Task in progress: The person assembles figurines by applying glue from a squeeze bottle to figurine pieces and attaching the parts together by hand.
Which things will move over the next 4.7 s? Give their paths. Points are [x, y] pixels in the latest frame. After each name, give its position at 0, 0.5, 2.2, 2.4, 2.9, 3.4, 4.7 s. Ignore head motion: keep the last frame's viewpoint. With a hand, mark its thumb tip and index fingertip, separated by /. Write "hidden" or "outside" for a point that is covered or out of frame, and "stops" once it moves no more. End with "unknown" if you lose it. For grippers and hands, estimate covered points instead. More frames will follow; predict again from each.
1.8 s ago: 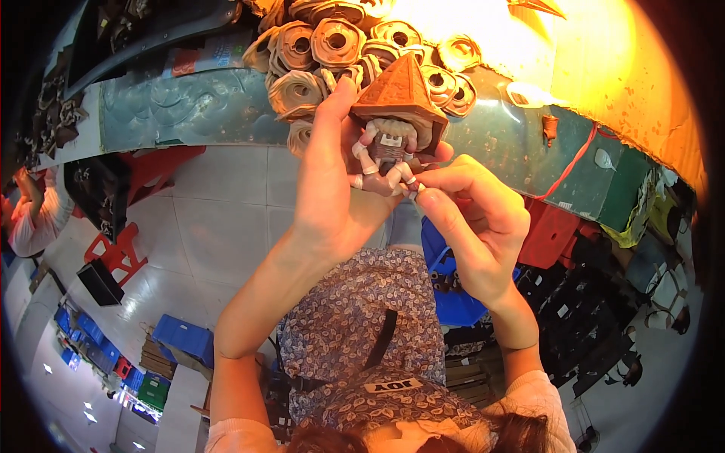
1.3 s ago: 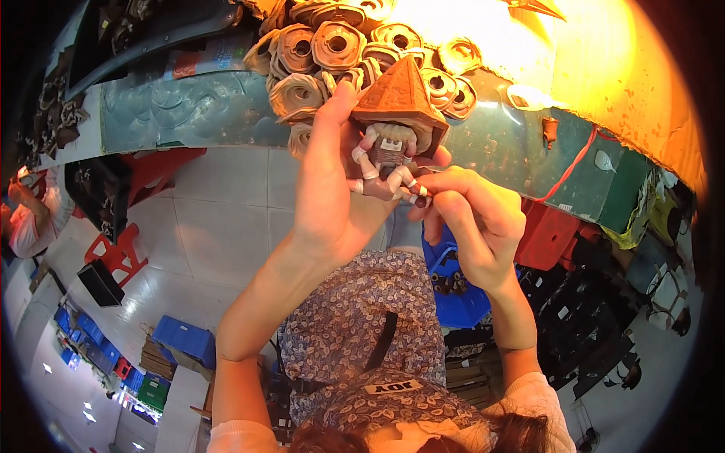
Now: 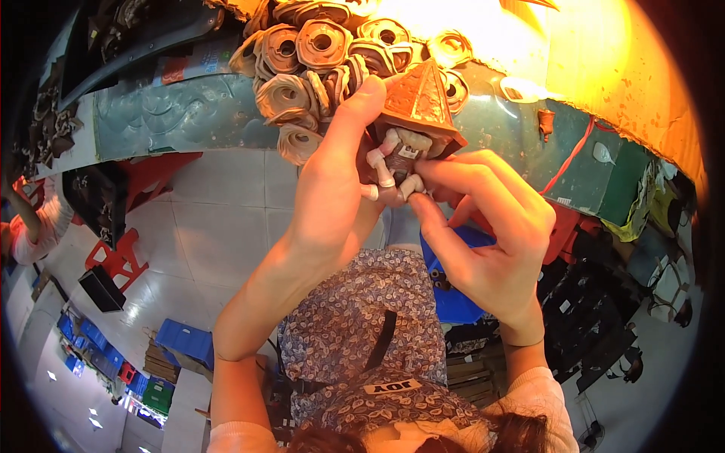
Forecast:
brown pyramid-head figurine: [410, 131] [408, 138] [392, 143] [392, 143] [389, 146] [391, 146] [367, 139]
left hand: [367, 77]/[416, 94] [374, 95]/[417, 109] [354, 104]/[385, 112] [354, 103]/[385, 113] [352, 106]/[382, 117] [353, 105]/[386, 113] [330, 103]/[399, 112]
right hand: [424, 204]/[433, 184] [421, 193]/[419, 182] [406, 197]/[412, 193] [406, 196]/[411, 192] [403, 199]/[405, 195] [403, 202]/[405, 194] [387, 221]/[403, 177]

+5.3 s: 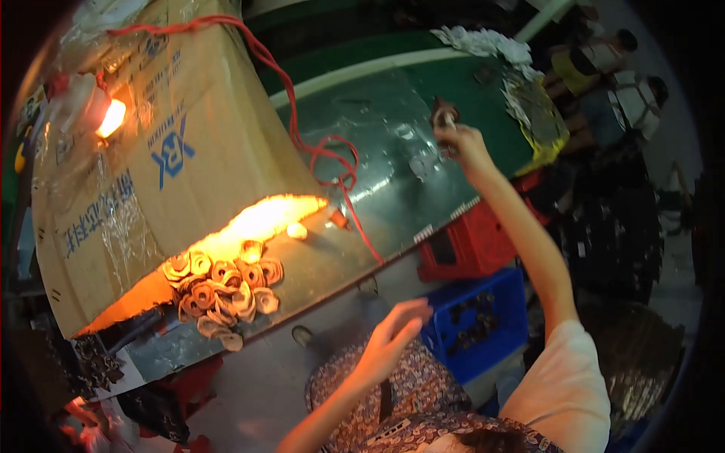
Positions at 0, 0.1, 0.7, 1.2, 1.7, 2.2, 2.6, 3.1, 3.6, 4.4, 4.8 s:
brown pyramid-head figurine: [445, 120] [427, 78] hidden hidden hidden hidden hidden hidden hidden hidden hidden
brown pyramid-head figurine: hidden hidden hidden [217, 312] [244, 339] [246, 330] [223, 328] [208, 328] stops
white glue squeeze bottle: [297, 231] [297, 231] [297, 231] [297, 231] [297, 231] [297, 231] [302, 236] [263, 358] [258, 364] [255, 368] [263, 362]
left hand: [418, 322]/[420, 301] [404, 330]/[408, 313] [266, 183]/[259, 188] [210, 323]/[203, 304] [215, 329]/[228, 308] [208, 334]/[221, 301] [193, 351]/[200, 298] [164, 342]/[174, 292] [157, 350]/[177, 290] stops
right hand: [436, 130]/[439, 131] [422, 76]/[427, 83] [392, 258]/[389, 249] [302, 310]/[300, 283] [274, 349]/[251, 326] [302, 295]/[307, 253] [305, 237]/[303, 217] [282, 374]/[276, 338] [281, 374]/[273, 341] [284, 377]/[273, 346] [288, 373]/[284, 336]

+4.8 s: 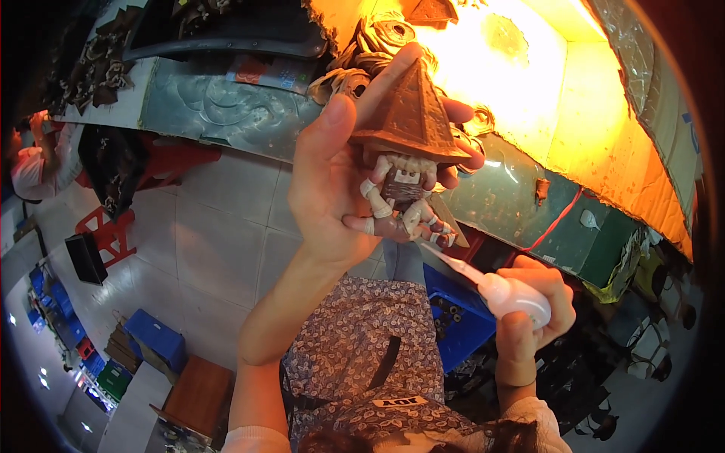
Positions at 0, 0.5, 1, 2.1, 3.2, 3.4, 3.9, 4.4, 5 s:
brown pyramid-head figurine: [409, 156] [407, 152] [421, 157] [427, 182] [420, 205] [418, 206] [391, 196] [389, 228] [388, 267]
white glue squeeze bottle: [515, 301] [535, 165] stops
left hand: [295, 92]/[416, 58] [345, 103]/[406, 73] [378, 112]/[423, 88] [380, 136]/[433, 120] [362, 160]/[425, 140] [350, 164]/[422, 144] [334, 180]/[369, 134] [296, 224]/[342, 172] [372, 261]/[400, 232]
right hand: [476, 316]/[504, 268] [524, 165]/[536, 156] [522, 162]/[542, 162] [433, 259]/[460, 212] [428, 277]/[453, 238] [427, 279]/[451, 239] [403, 254]/[448, 187] [434, 238]/[443, 210] [424, 270]/[432, 253]

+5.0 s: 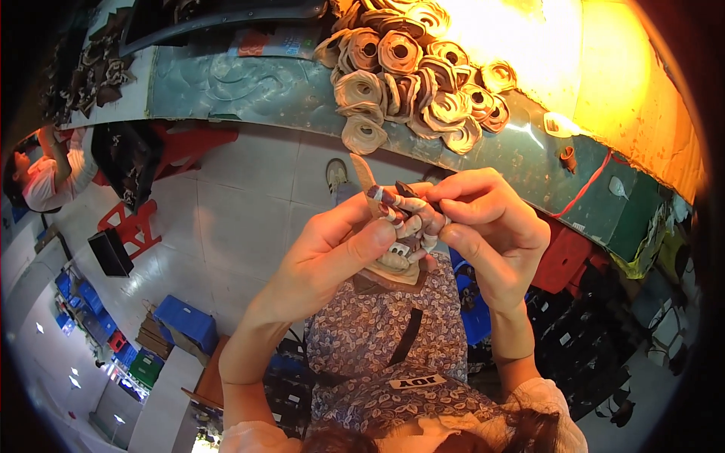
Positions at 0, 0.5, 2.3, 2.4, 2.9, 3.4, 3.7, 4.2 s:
brown pyramid-head figurine: [402, 232] [398, 234] [375, 236] [375, 237] [400, 228] [416, 206] [394, 175] [399, 177]
left hand: [383, 225]/[415, 192] [390, 218]/[420, 185] [374, 274]/[340, 211] [373, 273]/[341, 211] [299, 200]/[349, 133] [393, 143]/[434, 142] [333, 145]/[392, 103] [330, 126]/[397, 113]
right hand: [443, 234]/[451, 215] [432, 232]/[440, 215] [362, 284]/[384, 184] [361, 284]/[385, 182] [410, 236]/[410, 171] [444, 206]/[443, 143] [399, 247]/[440, 200] [399, 245]/[443, 201]

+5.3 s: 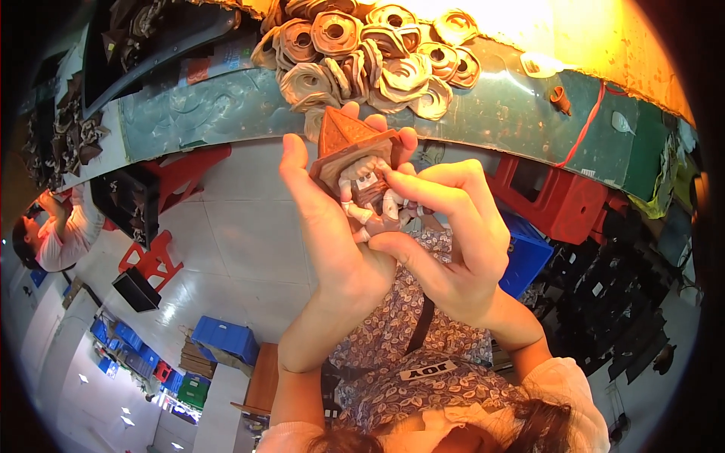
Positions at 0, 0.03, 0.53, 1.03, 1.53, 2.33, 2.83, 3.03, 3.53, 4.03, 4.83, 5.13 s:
left hand: [278, 140]/[351, 112] [278, 139]/[351, 111] [305, 145]/[365, 122] [312, 139]/[372, 120] [310, 138]/[369, 117] [302, 126]/[366, 117] [318, 122]/[392, 131] [320, 124]/[388, 129] [323, 122]/[388, 128] [309, 117]/[383, 121] [303, 121]/[375, 117] [307, 121]/[378, 117]
right hand: [374, 248]/[401, 184] [375, 244]/[404, 181] [376, 253]/[400, 208] [375, 252]/[408, 211] [374, 256]/[410, 211] [405, 233]/[407, 218] [405, 232]/[418, 222] [404, 231]/[416, 222] [409, 229]/[422, 219] [406, 225]/[415, 210] stops

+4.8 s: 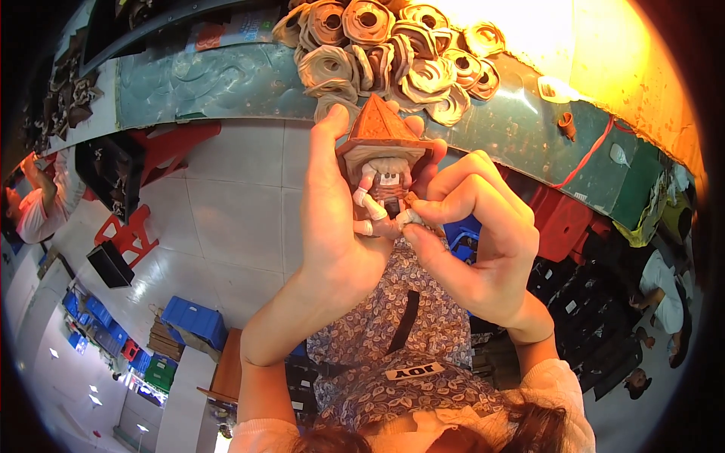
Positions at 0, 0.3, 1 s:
left hand: [328, 106]/[403, 115] [332, 106]/[405, 115] [326, 100]/[393, 100]
right hand: [422, 233]/[437, 218] [421, 232]/[436, 216] [419, 228]/[420, 186]

